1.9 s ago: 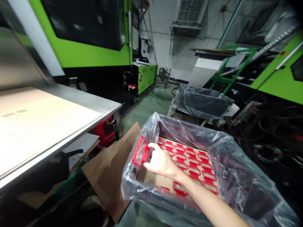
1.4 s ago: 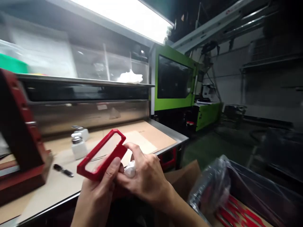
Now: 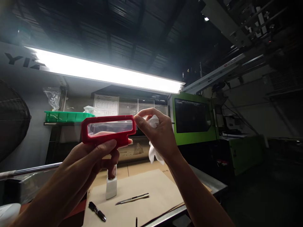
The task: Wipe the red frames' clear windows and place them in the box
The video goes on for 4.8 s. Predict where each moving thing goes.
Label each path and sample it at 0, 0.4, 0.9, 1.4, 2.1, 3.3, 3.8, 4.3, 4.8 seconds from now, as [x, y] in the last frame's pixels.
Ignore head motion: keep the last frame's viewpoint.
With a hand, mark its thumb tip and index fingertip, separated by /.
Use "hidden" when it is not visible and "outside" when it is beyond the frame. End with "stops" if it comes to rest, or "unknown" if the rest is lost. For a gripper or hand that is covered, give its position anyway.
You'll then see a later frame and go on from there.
red frame with clear window: [109, 130] [109, 130] [110, 130] [111, 127] [116, 125] [112, 121] [113, 107] [112, 97] [104, 89]
white wiping cloth: [154, 139] [152, 135] [152, 135] [143, 136] [136, 145] [150, 145] [150, 138] [144, 139] [136, 139]
left hand: [123, 143]/[125, 138] [123, 142]/[125, 139] [121, 144]/[125, 139] [122, 134]/[124, 143] [121, 131]/[127, 135] [115, 137]/[120, 136] [118, 125]/[121, 128] [118, 116]/[121, 117] [111, 110]/[122, 103]
right hand: [133, 120]/[136, 119] [134, 119]/[138, 120] [132, 120]/[135, 121] [128, 129]/[127, 132] [122, 139]/[120, 141] [138, 111]/[135, 120] [145, 99]/[142, 113] [133, 100]/[138, 110] [126, 95]/[129, 105]

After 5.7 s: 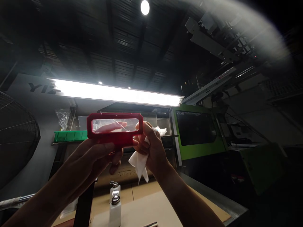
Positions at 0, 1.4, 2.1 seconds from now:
red frame with clear window: [115, 129] [112, 133] [114, 139]
white wiping cloth: [140, 161] [136, 172] [165, 163]
left hand: [120, 143]/[125, 142] [114, 141]/[124, 140] [117, 147]/[127, 143]
right hand: [142, 123]/[144, 137] [127, 161]/[118, 159] [132, 159]/[115, 146]

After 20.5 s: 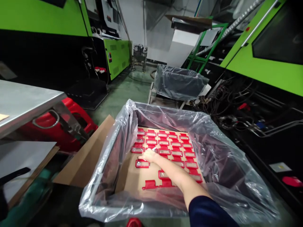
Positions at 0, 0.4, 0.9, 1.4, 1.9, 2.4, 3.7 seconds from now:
right hand: [143, 161]/[142, 158] [146, 173]/[146, 154] unknown

